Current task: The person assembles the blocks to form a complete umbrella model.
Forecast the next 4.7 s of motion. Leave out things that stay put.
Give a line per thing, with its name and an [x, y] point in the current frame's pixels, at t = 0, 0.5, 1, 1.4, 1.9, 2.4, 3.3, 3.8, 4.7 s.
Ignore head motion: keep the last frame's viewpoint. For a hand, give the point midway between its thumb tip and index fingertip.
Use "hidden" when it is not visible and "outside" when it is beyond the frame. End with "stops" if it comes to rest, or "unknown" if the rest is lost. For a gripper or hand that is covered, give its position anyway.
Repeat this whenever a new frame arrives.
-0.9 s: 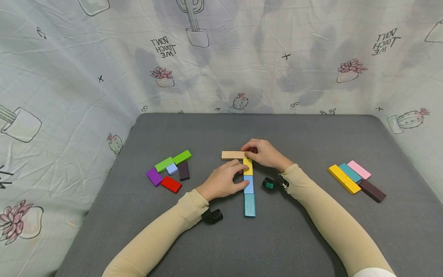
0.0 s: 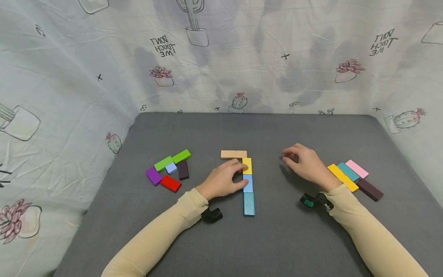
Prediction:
long yellow block: [343, 178] [337, 171] [339, 177] [336, 176] [313, 164] [275, 152] [259, 154] stops
right hand: [283, 157] [328, 167] [334, 177] [331, 176] [309, 164] [271, 152] [253, 154] stops

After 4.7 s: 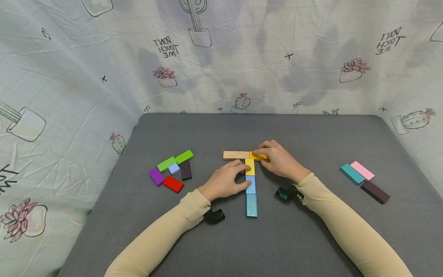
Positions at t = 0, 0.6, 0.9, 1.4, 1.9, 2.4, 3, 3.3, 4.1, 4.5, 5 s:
dark brown block: [375, 192] [375, 192] [375, 192] [375, 192] [375, 192] [375, 192] [375, 192] [375, 192] [376, 194] [376, 194] [364, 184]
right hand: [256, 157] [253, 154] [248, 154] [247, 156] [255, 156] [286, 162] [351, 175] [370, 183] [375, 192] [375, 193] [359, 182]

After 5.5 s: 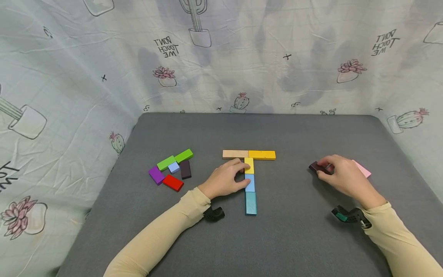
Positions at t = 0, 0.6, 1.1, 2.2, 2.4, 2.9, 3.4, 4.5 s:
dark brown block: [320, 168] [310, 172] [301, 168] [279, 150] stops
right hand: [318, 171] [307, 172] [300, 169] [278, 152] [278, 151] [277, 151] [277, 151] [287, 150]

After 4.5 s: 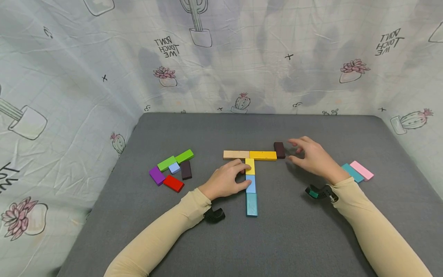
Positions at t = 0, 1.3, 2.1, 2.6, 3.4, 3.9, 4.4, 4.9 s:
teal block: [353, 173] [351, 174] [322, 157] [288, 135] [271, 136] stops
right hand: [289, 150] [353, 178] [325, 158] [291, 137] [273, 136] stops

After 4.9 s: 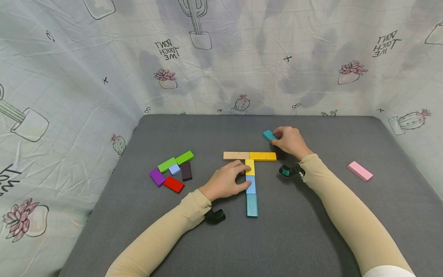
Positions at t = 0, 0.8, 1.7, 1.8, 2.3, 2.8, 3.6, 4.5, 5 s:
pink block: [361, 171] [361, 171] [360, 170] [360, 171] [359, 170] [321, 151] [262, 123] [255, 127] [256, 127]
right hand: [272, 137] [301, 139] [359, 169] [361, 171] [360, 172] [323, 152] [264, 123] [257, 127] [258, 127]

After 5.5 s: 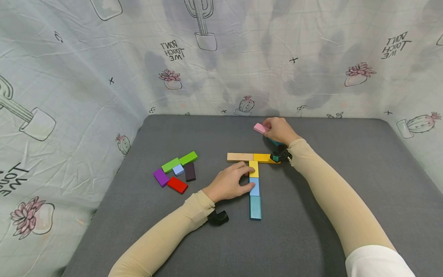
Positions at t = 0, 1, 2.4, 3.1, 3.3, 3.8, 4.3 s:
right hand: [263, 129] [263, 130] [278, 126] [262, 174] [254, 181] [251, 182] [251, 182]

